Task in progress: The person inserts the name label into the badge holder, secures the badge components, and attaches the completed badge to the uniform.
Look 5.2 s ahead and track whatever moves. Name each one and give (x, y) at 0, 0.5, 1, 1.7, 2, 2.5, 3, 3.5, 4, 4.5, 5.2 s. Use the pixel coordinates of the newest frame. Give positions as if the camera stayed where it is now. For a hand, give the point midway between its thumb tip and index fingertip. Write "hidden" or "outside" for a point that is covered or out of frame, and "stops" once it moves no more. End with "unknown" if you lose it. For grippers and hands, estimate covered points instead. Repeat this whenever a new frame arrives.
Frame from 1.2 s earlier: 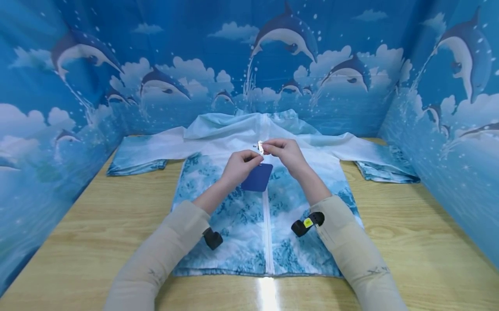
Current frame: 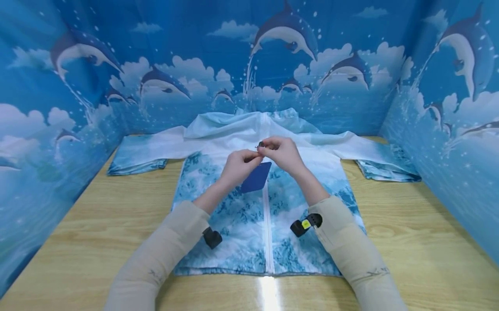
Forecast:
left hand: (262, 157) (263, 159) (261, 154) (253, 152) (254, 148) (256, 150) (255, 151) (254, 150) (252, 149) (252, 151) (252, 156)

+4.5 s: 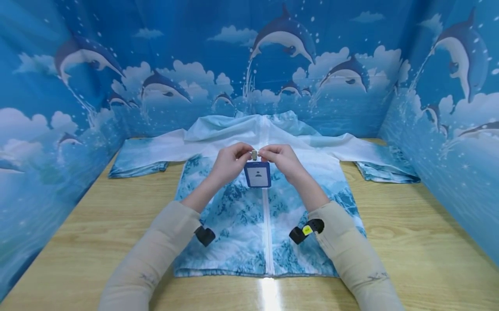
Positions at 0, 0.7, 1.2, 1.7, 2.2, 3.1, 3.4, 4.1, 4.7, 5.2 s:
blue badge holder with metal clip: (258, 174) (256, 176) (254, 175) (253, 175) (253, 175) (253, 176) (253, 177) (251, 177) (251, 176) (237, 177)
left hand: (252, 152) (251, 158) (250, 159) (248, 157) (248, 155) (247, 155) (246, 155) (244, 153) (245, 149) (234, 147)
right hand: (259, 152) (258, 155) (257, 157) (257, 156) (256, 154) (256, 154) (255, 155) (254, 156) (251, 155) (241, 154)

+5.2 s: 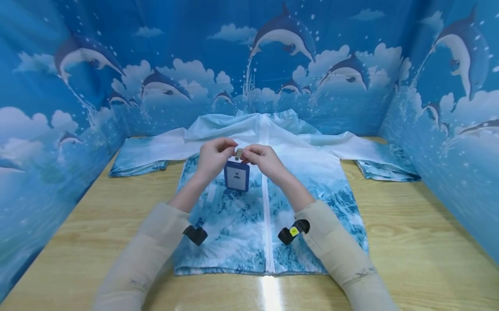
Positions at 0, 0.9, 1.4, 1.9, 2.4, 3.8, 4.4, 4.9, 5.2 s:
blue badge holder with metal clip: (237, 175) (215, 184) (215, 186) (215, 181) stops
left hand: (234, 146) (214, 151) (214, 150) (211, 146) (207, 146) (209, 150) stops
right hand: (241, 153) (221, 160) (221, 158) (224, 149) (228, 140) (228, 157) (228, 157) (228, 149) (230, 150)

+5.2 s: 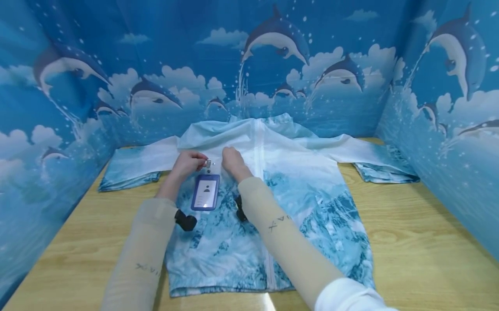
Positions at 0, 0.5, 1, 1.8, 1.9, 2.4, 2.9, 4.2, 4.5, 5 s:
left hand: (204, 159) (210, 159) (213, 159) (213, 160) (213, 160) (213, 160) (213, 160) (215, 161) stops

